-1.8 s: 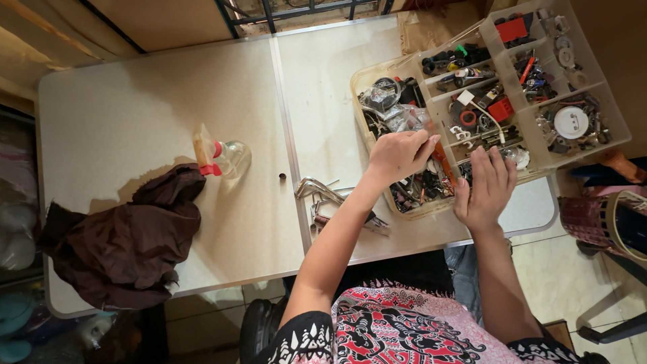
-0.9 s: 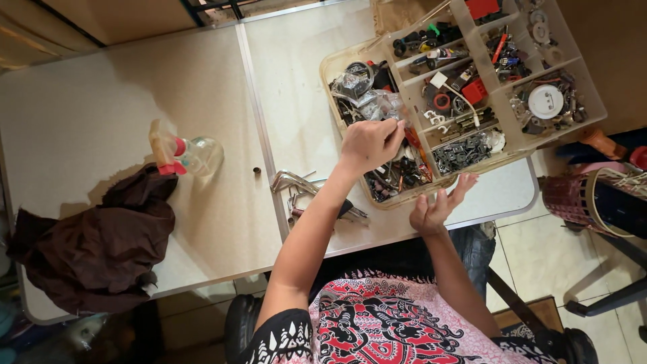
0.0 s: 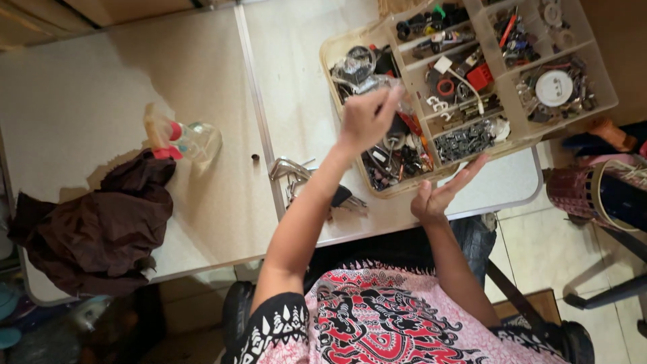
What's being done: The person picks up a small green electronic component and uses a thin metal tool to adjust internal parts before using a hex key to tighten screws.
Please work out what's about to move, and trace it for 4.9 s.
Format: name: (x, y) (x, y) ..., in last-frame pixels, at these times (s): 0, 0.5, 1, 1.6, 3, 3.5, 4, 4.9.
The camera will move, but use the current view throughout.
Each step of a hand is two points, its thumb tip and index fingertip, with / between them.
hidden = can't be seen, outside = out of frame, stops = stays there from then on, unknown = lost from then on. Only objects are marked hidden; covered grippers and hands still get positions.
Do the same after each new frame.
left hand: (396, 92)/(393, 110) (376, 80)/(365, 97) (371, 80)/(362, 96) (385, 111)/(380, 110) (398, 171)/(395, 170) (398, 169)/(395, 170) (401, 173)/(401, 166) (397, 127)/(401, 115)
right hand: (431, 179)/(470, 170) (427, 179)/(466, 165) (425, 180)/(461, 165) (424, 179)/(459, 162) (430, 186)/(457, 162) (428, 186)/(455, 162) (426, 184)/(453, 161) (423, 179)/(450, 157)

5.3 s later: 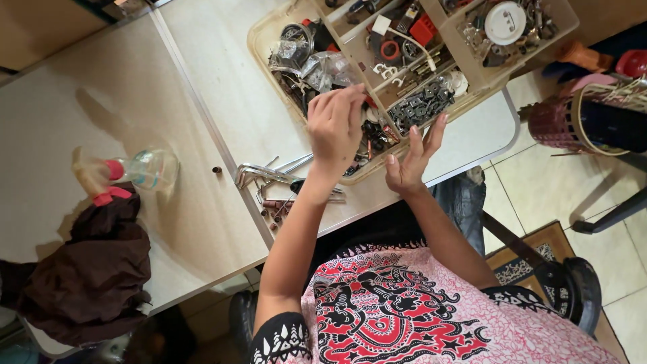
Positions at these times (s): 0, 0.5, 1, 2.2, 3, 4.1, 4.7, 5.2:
left hand: (359, 95)/(359, 90) (376, 113)/(387, 106) (382, 112)/(388, 106) (374, 121)/(397, 100) (335, 84)/(341, 70) (347, 119)/(342, 118) (324, 116)/(326, 114) (325, 121)/(326, 122)

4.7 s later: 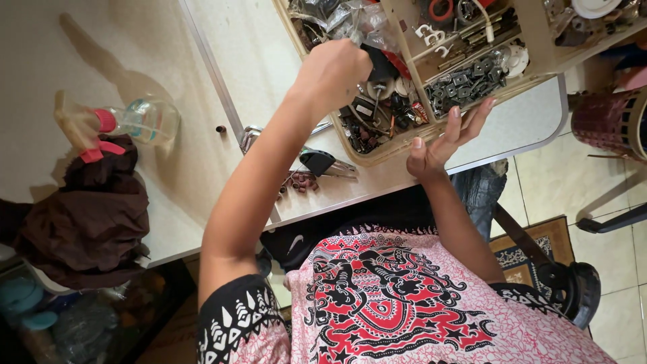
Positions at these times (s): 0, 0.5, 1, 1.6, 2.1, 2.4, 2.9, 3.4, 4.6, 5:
left hand: (351, 82)/(353, 80) (350, 88)/(351, 90) (360, 98)/(363, 101) (364, 106)/(365, 109) (374, 108)/(368, 113) (371, 83)/(370, 88) (353, 90)/(356, 95) (365, 91)/(361, 101) (393, 112)/(397, 97) (440, 110)/(452, 94)
right hand: (423, 136)/(459, 107) (424, 136)/(458, 106) (423, 137)/(457, 107) (425, 136)/(466, 110) (421, 133)/(468, 111) (422, 135)/(470, 112) (422, 137)/(467, 113) (424, 138)/(471, 114) (419, 137)/(464, 114) (418, 139)/(461, 114)

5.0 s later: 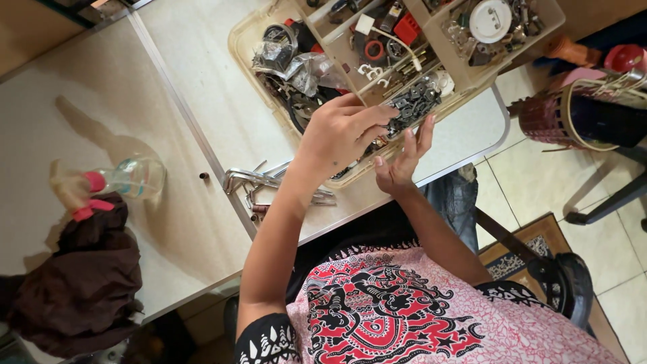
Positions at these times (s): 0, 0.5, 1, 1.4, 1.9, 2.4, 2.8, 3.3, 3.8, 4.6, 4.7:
left hand: (385, 128)/(391, 114) (398, 111)/(406, 94) (402, 95)/(413, 70) (381, 93)/(408, 73) (375, 104)/(400, 89) (343, 142)/(360, 117) (267, 210)/(256, 198) (244, 211)/(203, 209) (235, 227)/(204, 223) (297, 200)/(284, 172) (297, 199)/(283, 172)

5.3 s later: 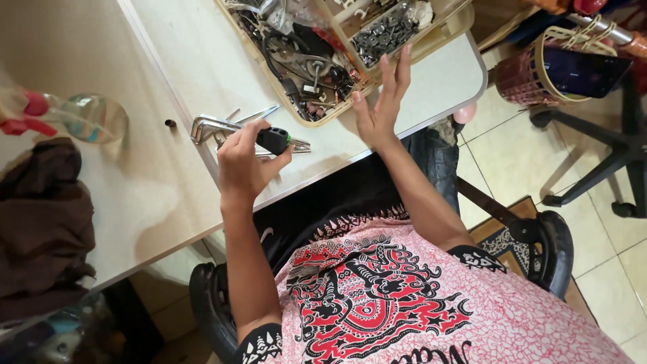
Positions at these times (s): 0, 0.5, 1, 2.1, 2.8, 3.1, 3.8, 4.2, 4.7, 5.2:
green and black hex key holder: (273, 140) (268, 136) (276, 144) (275, 203) (183, 234) (153, 171) (159, 167) (157, 170) (168, 181) (184, 177)
thin metal hex key: (263, 151) (263, 151) (263, 151) (263, 151) (263, 151) (263, 151) hidden hidden (260, 131) (247, 119)
left hand: (287, 144)/(266, 125) (283, 143)/(261, 136) (277, 155)/(268, 147) (263, 215)/(252, 206) (190, 240)/(157, 231) (156, 183)/(132, 164) (159, 174)/(137, 159) (146, 177)/(135, 160) (126, 184)/(143, 166) (131, 169)/(167, 171)
right hand: (357, 90)/(386, 56) (356, 95)/(382, 60) (349, 97)/(376, 60) (285, 218)/(279, 212) (268, 219)/(277, 219) (245, 196)/(234, 195) (230, 171)/(219, 168) (226, 171)/(214, 168) (208, 164)/(204, 130) (179, 168)/(175, 150)

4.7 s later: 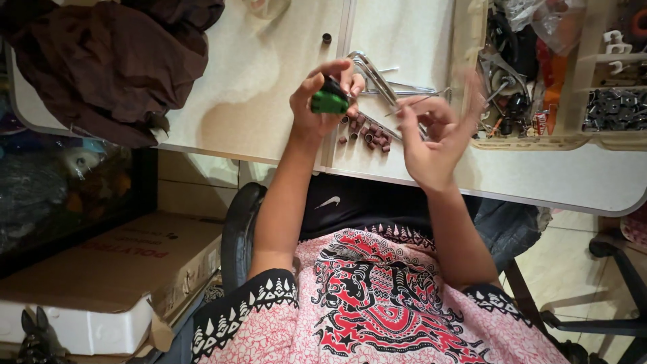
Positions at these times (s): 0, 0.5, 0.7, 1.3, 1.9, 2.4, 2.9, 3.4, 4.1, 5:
green and black hex key holder: (330, 97) (337, 103) (341, 107) (340, 110) (349, 111) (347, 107) (352, 105) (354, 104) (361, 109) (363, 103)
thin metal hex key: (406, 106) (409, 90) (400, 94) (388, 98) (385, 107) (374, 105) (379, 100) (374, 95) (389, 94) (396, 93)
left hand: (316, 75)/(344, 70) (325, 64)/(349, 89) (332, 68)/(355, 95) (336, 70)/(355, 98) (355, 76)/(361, 102) (349, 76)/(360, 100) (353, 77)/(364, 98) (356, 74)/(364, 93) (365, 80)/(371, 98) (360, 62)/(374, 93)
right hand: (406, 111)/(451, 80) (391, 97)/(438, 82) (378, 102)/(419, 82) (372, 108)/(405, 87) (373, 117)/(408, 93) (382, 120)/(415, 85) (398, 117)/(422, 83) (375, 124)/(426, 78) (359, 127)/(428, 77) (360, 126)/(431, 82)

